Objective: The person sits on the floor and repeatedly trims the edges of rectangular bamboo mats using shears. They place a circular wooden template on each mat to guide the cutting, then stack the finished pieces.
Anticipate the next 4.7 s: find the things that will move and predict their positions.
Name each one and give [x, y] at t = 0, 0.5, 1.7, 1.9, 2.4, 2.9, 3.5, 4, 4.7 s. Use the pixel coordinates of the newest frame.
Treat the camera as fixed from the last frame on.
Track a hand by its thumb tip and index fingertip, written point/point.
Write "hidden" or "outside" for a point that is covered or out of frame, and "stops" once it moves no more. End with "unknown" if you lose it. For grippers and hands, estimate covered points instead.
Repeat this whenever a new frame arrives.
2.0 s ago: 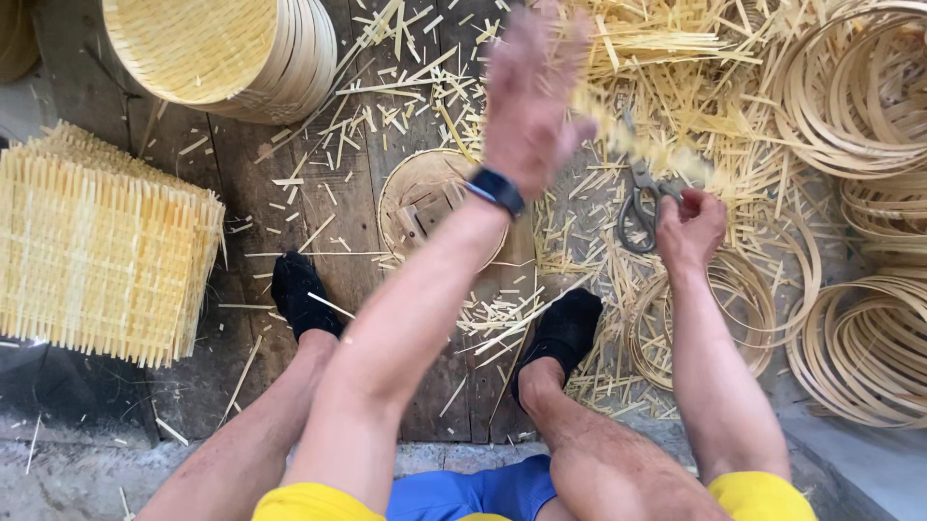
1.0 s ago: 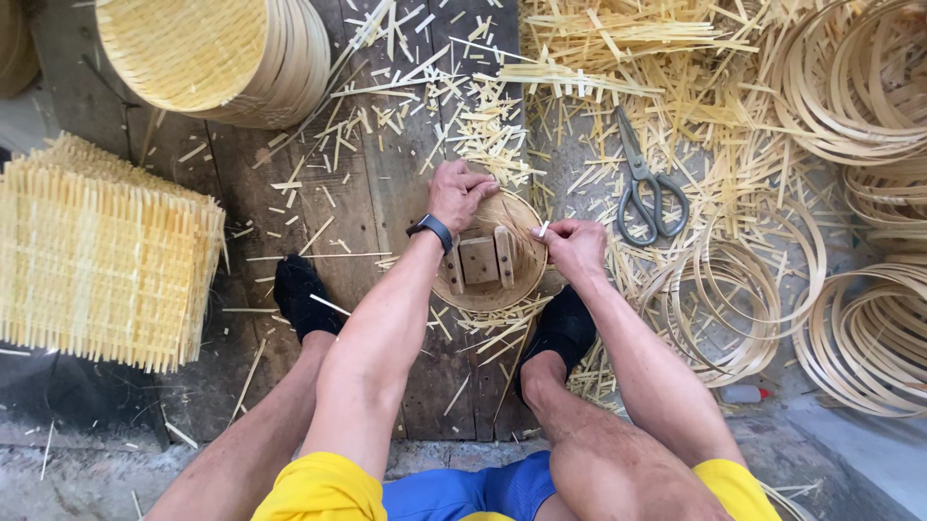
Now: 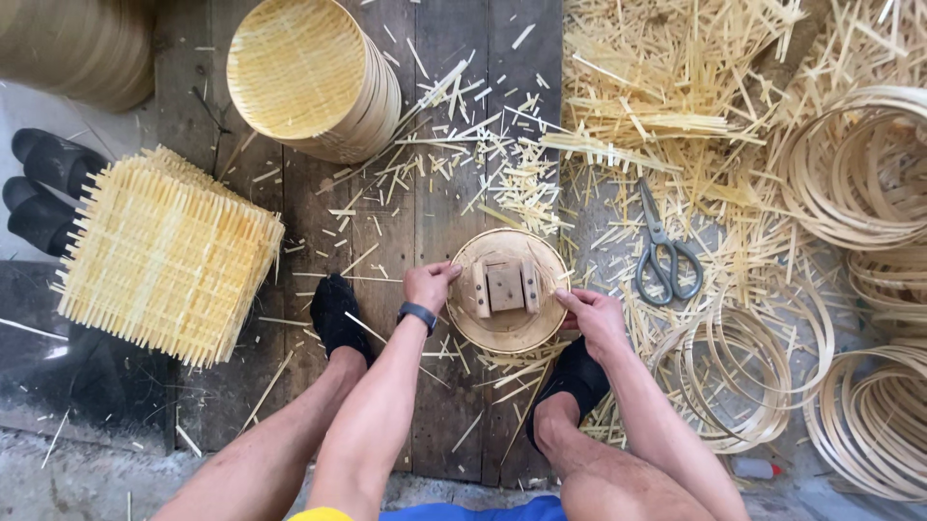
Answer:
round wooden template with handle: [505, 289] [506, 281] [570, 274] [591, 269] [509, 281] [468, 322] [484, 275] [478, 265] [482, 266]
round woven bamboo tray: [505, 291] [506, 282] [460, 265] [457, 259] [469, 178] [278, 59] [303, 73] stops
woven bamboo mat: [159, 263] [159, 263] [159, 263] [159, 263] [159, 263] [159, 263] [166, 245] [173, 244] [93, 237]
left hand: [456, 266]/[449, 262] [474, 312]/[479, 308] [413, 224]/[418, 235] [477, 242]/[449, 224] [457, 249]/[471, 231] [299, 133]/[312, 113] [261, 262]/[174, 216] [228, 285]/[173, 253] [68, 286]/[64, 296]
right hand: [560, 295]/[557, 294] [552, 312]/[547, 313] [620, 295]/[590, 272] [640, 295]/[614, 268] [557, 304]/[542, 280] [589, 290]/[553, 284] [549, 282]/[544, 268] [558, 289]/[550, 291] [567, 287]/[556, 289]

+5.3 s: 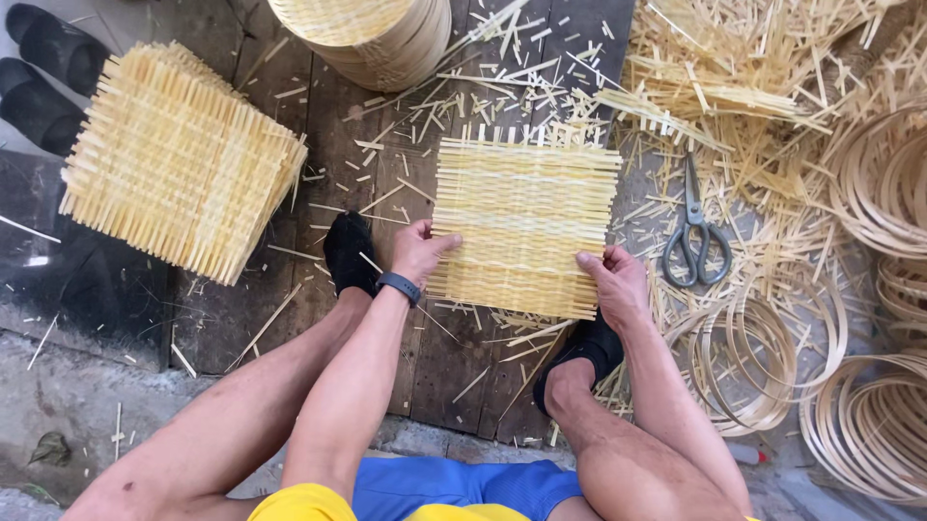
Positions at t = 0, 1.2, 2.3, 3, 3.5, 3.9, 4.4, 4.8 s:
woven bamboo mat: [523, 224] [534, 236] [534, 236] [534, 236] [534, 236] [534, 236] [550, 229] [538, 219]
thin bamboo hoop: hidden [738, 222] [535, 255] [531, 235] [535, 237] [534, 243] [543, 238] [537, 227]
left hand: [459, 240]/[451, 226] [510, 195]/[519, 195] [457, 196]/[454, 224] [467, 224]/[460, 209] [471, 233]/[463, 219] [470, 236]/[462, 224] [549, 175]/[550, 160] [547, 166]/[545, 167]
right hand: [582, 256]/[584, 252] [735, 342]/[723, 329] [639, 205]/[637, 245] [602, 234]/[606, 223] [605, 232]/[610, 228] [604, 239]/[609, 235] [487, 301]/[502, 237] [533, 221]/[541, 189]

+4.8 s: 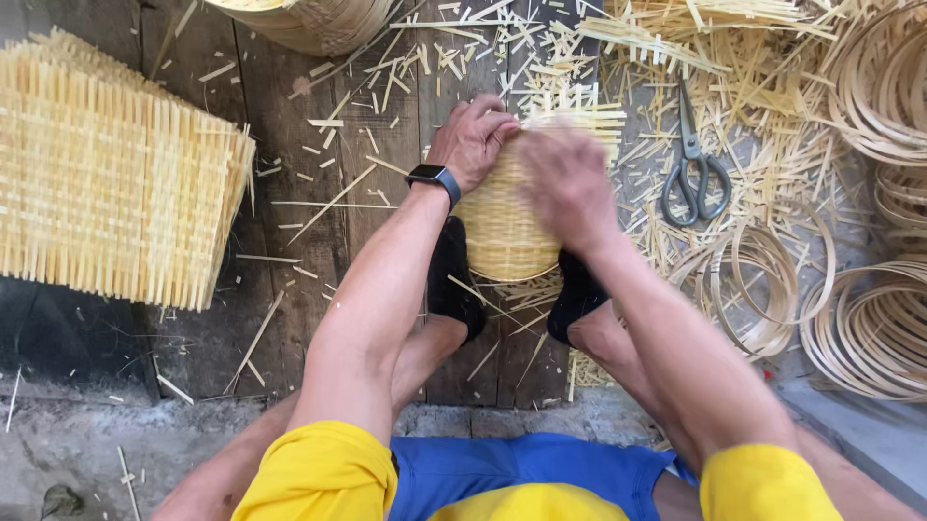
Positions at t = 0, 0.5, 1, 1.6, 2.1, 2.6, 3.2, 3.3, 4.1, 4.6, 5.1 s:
round wooden template with handle: hidden hidden [489, 202] [501, 184] [510, 198] [532, 198] [533, 205] [540, 206] [534, 214] [526, 208] [519, 208]
grey metal shears: [691, 152] [691, 152] [691, 152] [652, 163] [605, 207] [601, 181] [611, 180] [601, 175] [595, 174] [605, 180] [595, 170]
woven bamboo mat: [514, 195] [516, 210] [495, 217] [511, 191] [517, 197] [539, 200] [538, 200] [543, 204] [538, 211] [533, 206] [528, 203]
thin bamboo hoop: [513, 200] [514, 209] [488, 211] [501, 187] [510, 201] [531, 201] [531, 208] [539, 209] [532, 216] [524, 209] [517, 209]
left hand: [515, 129]/[513, 129] [521, 143]/[505, 134] [466, 263]/[480, 249] [525, 234]/[511, 157] [542, 216]/[464, 155] [548, 233]/[512, 153] [560, 223]/[501, 159] [556, 230]/[517, 157] [511, 253]/[565, 182] [546, 242]/[513, 159] [548, 228]/[509, 156]
right hand: [508, 195]/[512, 159] [577, 117]/[566, 128] [672, 236]/[680, 228] [640, 224]/[665, 199] [599, 232]/[629, 215] [628, 198]/[649, 191] [626, 192]/[651, 179] [623, 193]/[651, 177] [629, 179]/[641, 174] [626, 193]/[631, 179] [614, 188]/[638, 172]

